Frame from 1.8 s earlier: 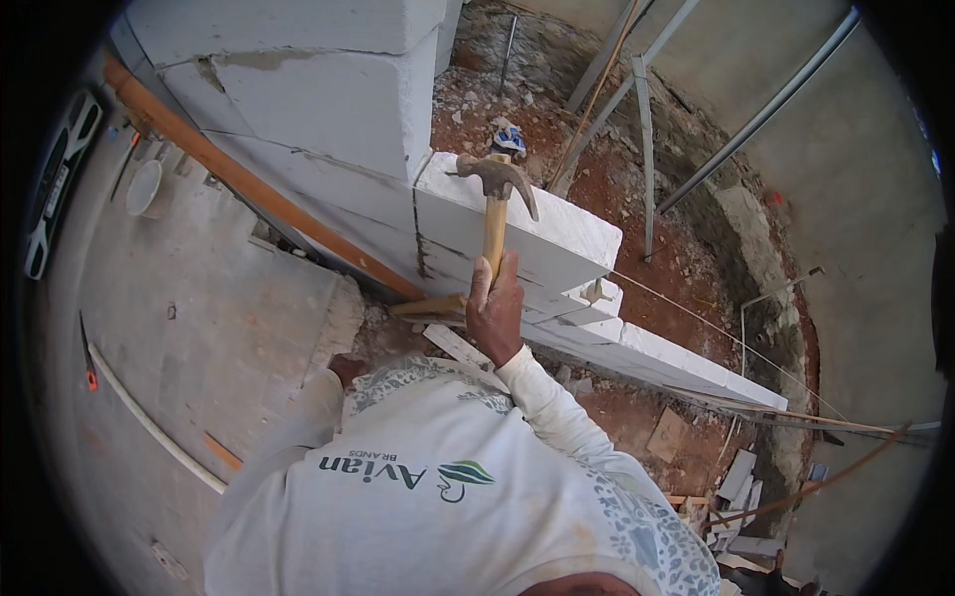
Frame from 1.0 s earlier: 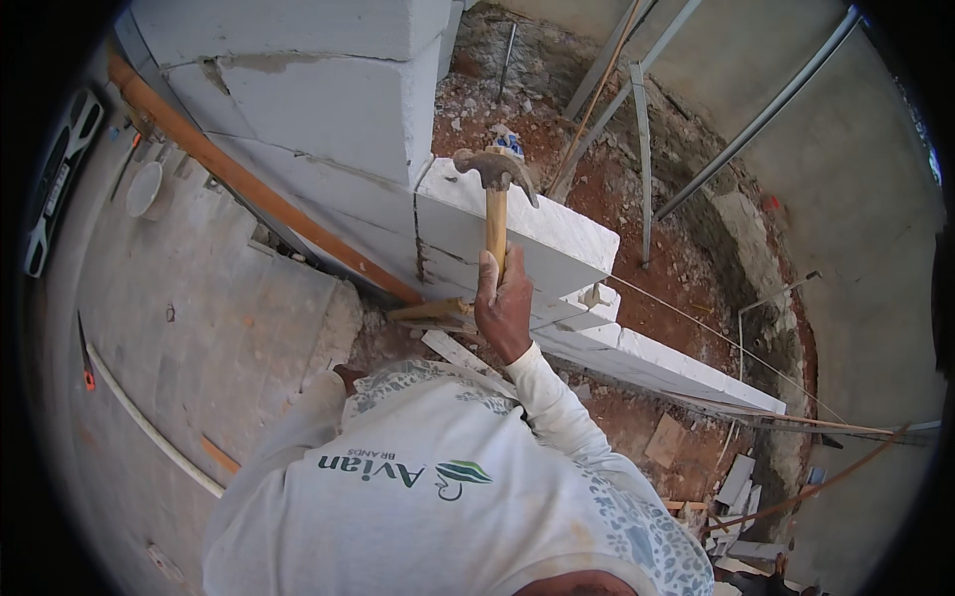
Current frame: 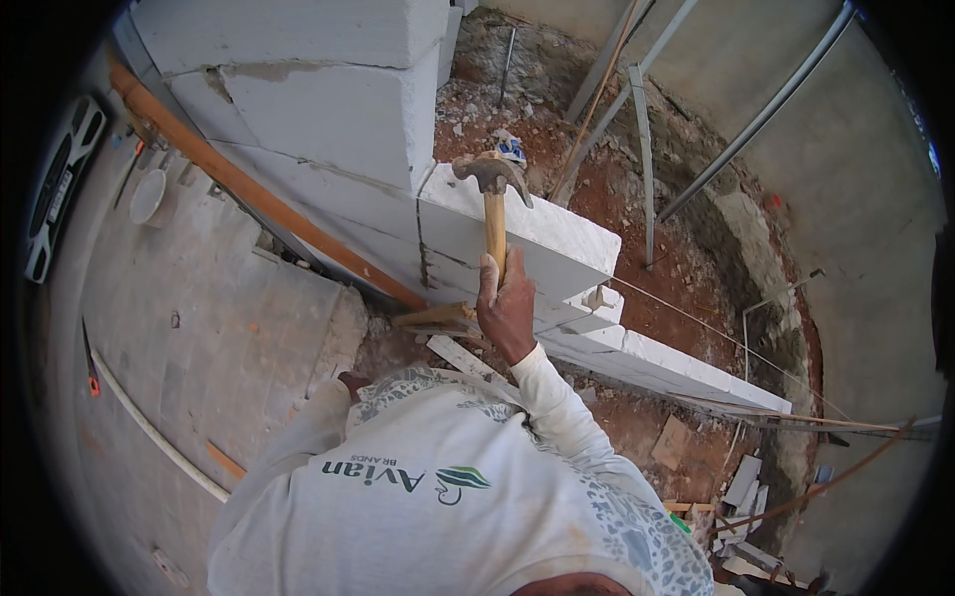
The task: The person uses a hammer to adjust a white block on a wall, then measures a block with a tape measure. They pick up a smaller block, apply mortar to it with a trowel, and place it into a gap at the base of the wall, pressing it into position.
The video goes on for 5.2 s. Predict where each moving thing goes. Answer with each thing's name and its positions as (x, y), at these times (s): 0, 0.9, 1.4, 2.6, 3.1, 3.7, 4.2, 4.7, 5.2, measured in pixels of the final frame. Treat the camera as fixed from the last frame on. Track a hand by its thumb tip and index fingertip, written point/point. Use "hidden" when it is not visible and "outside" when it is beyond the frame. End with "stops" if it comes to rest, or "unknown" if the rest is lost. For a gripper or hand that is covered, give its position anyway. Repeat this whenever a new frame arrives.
claw hammer with wooden handle: (494, 221) (483, 221) (502, 216) (507, 224) (495, 222) (535, 253) (531, 368) (562, 377) (570, 395)
left hand: (359, 401)/(375, 380) (363, 404)/(373, 383) (367, 400)/(374, 381) (371, 408)/(379, 386) (381, 394)/(379, 383) (388, 385)/(393, 390) (409, 427)/(414, 432) (517, 493)/(513, 490) (537, 478)/(526, 482)
right hand: (488, 257)/(497, 257) (478, 257)/(487, 255) (488, 254)/(498, 252) (491, 259)/(500, 258) (486, 260)/(495, 257) (507, 282)/(520, 274) (543, 385)/(546, 377) (572, 391)/(572, 384) (591, 404)/(591, 400)

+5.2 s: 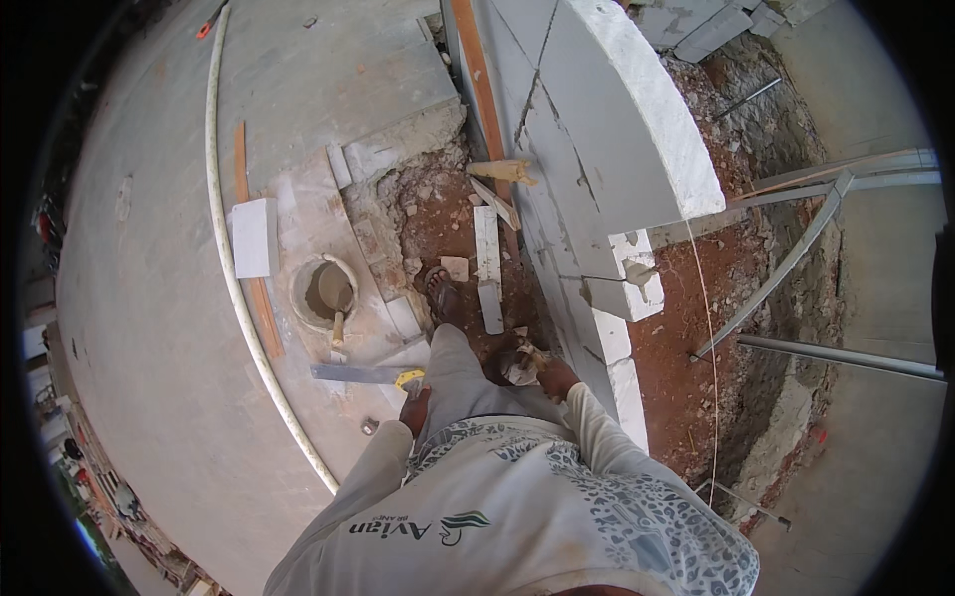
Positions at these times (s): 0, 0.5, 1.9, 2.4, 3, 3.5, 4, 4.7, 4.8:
claw hammer with wooden handle: (530, 359) (473, 289) (348, 225) stops
left hand: (427, 386)/(418, 381) (425, 381)/(421, 381) (315, 331)/(319, 337) (379, 375)/(381, 378) (450, 431)/(453, 429) (500, 449)/(506, 446) (456, 454)/(457, 452) (362, 419)/(353, 419) (383, 419)/(376, 419)
right hand: (537, 385)/(540, 382) (480, 303)/(485, 294) (467, 335)/(469, 324) (506, 355)/(508, 352) (557, 359)/(557, 355) (535, 328)/(536, 325) (524, 332)/(522, 330) (543, 437)/(549, 419) (554, 439)/(563, 421)

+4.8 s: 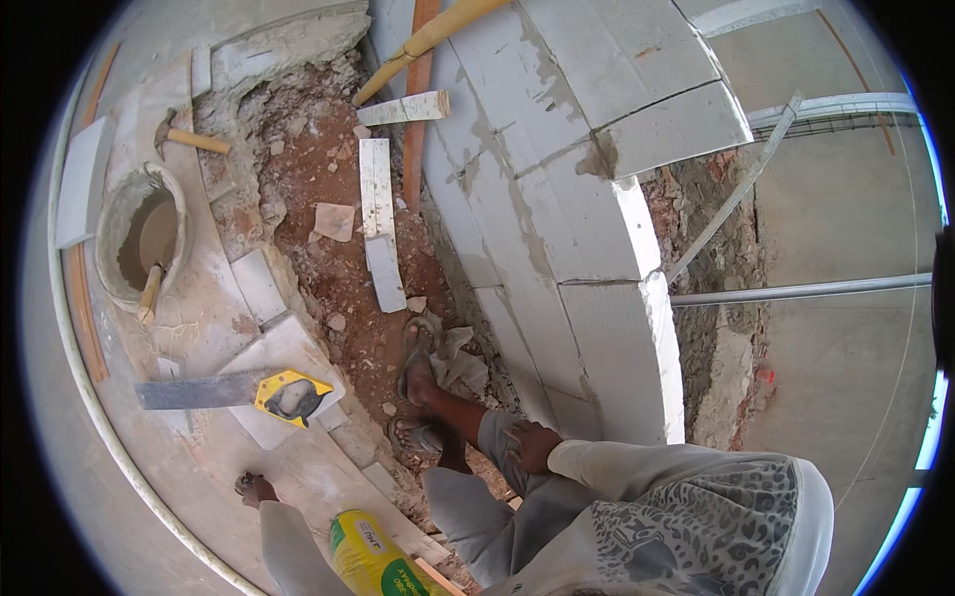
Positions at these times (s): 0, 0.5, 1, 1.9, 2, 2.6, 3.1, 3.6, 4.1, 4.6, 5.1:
tape measure: (245, 484) (401, 523) (508, 498) (762, 409) (774, 422) (797, 396) (754, 407) (740, 399) (745, 391) (742, 383) (739, 383)
left hand: (248, 473)/(240, 475) (381, 523)/(396, 515) (473, 500)/(478, 485) (672, 0)/(647, 18) (701, 31)/(676, 42) (709, 39)/(689, 52) (399, 256)/(398, 258) (275, 307)/(280, 307) (303, 317)/(302, 318) (309, 324)/(308, 327) (302, 321)/(304, 323)
right hand: (513, 454)/(514, 426) (449, 540)/(424, 503) (532, 532)/(498, 487) (707, 403)/(693, 410) (720, 418)/(706, 428) (758, 395)/(745, 403) (751, 405)/(737, 408) (738, 394)/(724, 395) (745, 386)/(731, 388) (741, 377)/(729, 381) (740, 377)/(728, 379)

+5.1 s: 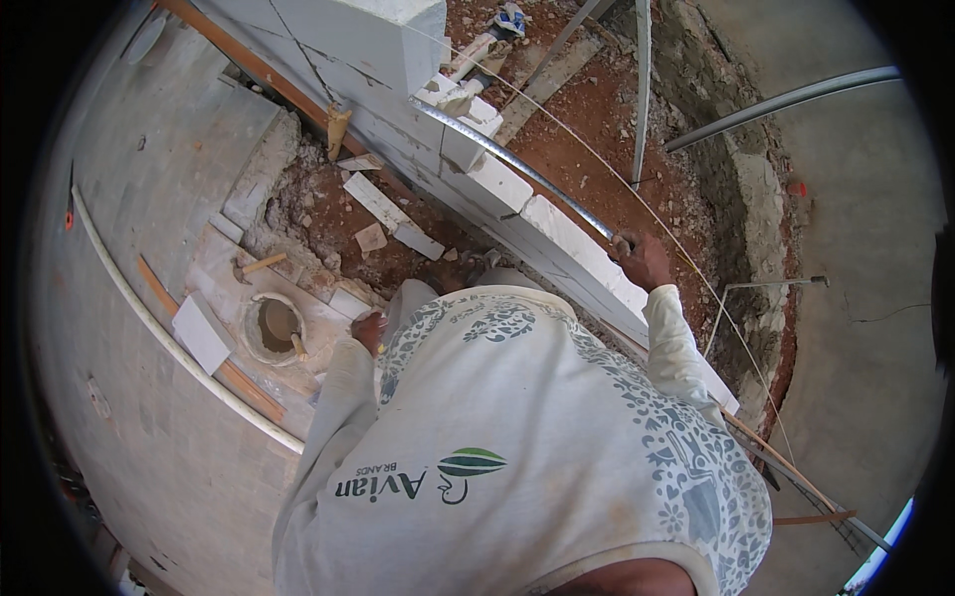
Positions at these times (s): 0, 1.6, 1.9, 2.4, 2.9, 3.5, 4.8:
left hand: (378, 311)/(381, 310) (382, 310)/(383, 310) (382, 309)/(384, 308) (381, 308)/(384, 308) (381, 307)/(383, 308) (388, 313)/(391, 315) (503, 402)/(508, 398)
right hand: (619, 241)/(618, 242) (618, 242)/(615, 244) (618, 243)/(614, 245) (617, 242)/(616, 245) (617, 241)/(617, 245) (611, 240)/(614, 248) (415, 252)/(429, 253)

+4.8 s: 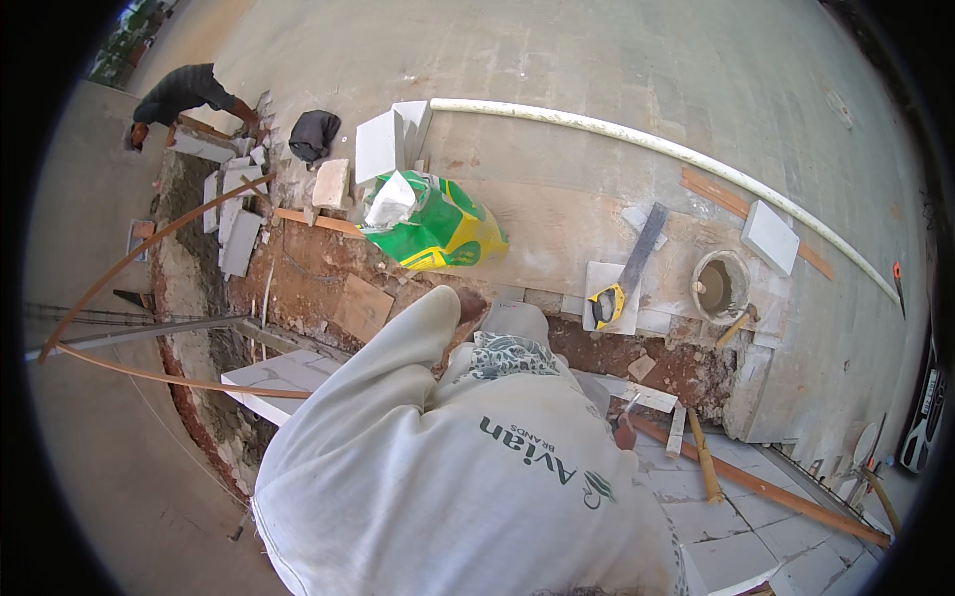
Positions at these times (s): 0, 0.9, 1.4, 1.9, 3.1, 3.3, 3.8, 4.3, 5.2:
tape measure: hidden hidden (587, 331) (498, 327) (336, 384) (321, 373) (265, 336) (218, 315) (237, 303)
left hand: (485, 313)/(479, 315) (449, 363)/(448, 361) (422, 375)/(421, 369) (430, 312)/(441, 309) (323, 373)/(325, 370) (307, 361)/(311, 359) (257, 325)/(262, 324) (212, 308)/(216, 304) (232, 301)/(236, 299)
right hand: (623, 415)/(611, 418) (594, 357)/(598, 360) (577, 325)/(578, 331) (484, 311)/(485, 309) (363, 274)/(367, 275) (335, 275)/(340, 274) (351, 224)/(357, 225) (206, 258)/(211, 257) (207, 278)/(212, 278)

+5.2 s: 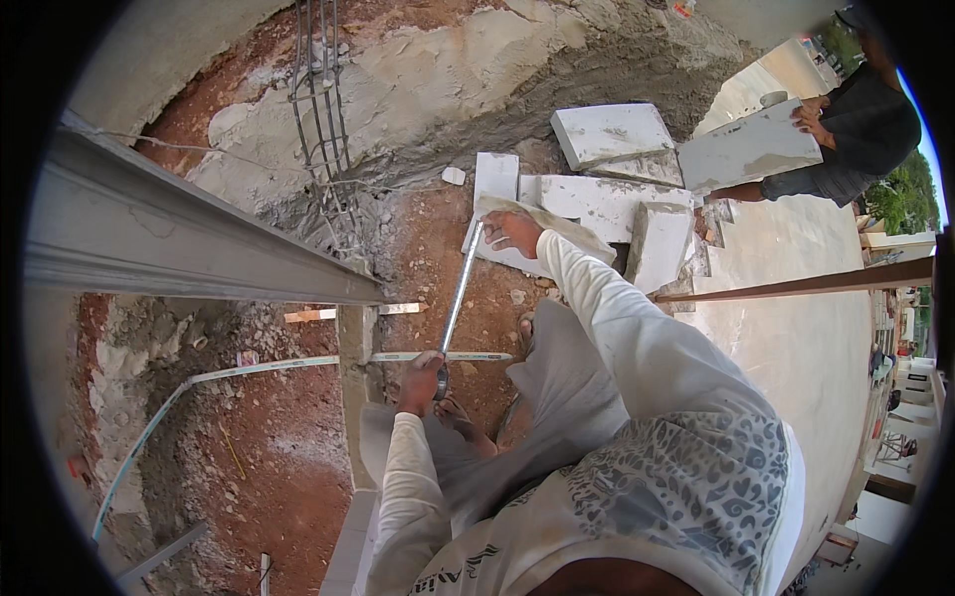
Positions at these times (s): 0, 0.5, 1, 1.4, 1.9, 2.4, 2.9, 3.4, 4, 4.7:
tape measure: (439, 381) (433, 358) (417, 359) (400, 315) (402, 343) (401, 340) stops
small white block piece: (495, 179) (516, 172) (489, 174) (492, 179) (472, 245) (478, 247) stops
left hand: (439, 357)/(445, 365) (433, 359)/(438, 366) (418, 345)/(422, 351) (409, 310)/(406, 314) (408, 340)/(404, 344) (407, 338)/(402, 339) stops
right hand: (482, 214)/(480, 223) (493, 164)/(511, 152) (491, 168)/(497, 148) (487, 152)/(487, 131) (460, 205)/(457, 206) (465, 207)/(458, 209) (468, 206)/(462, 208) (471, 209)/(464, 210) stops

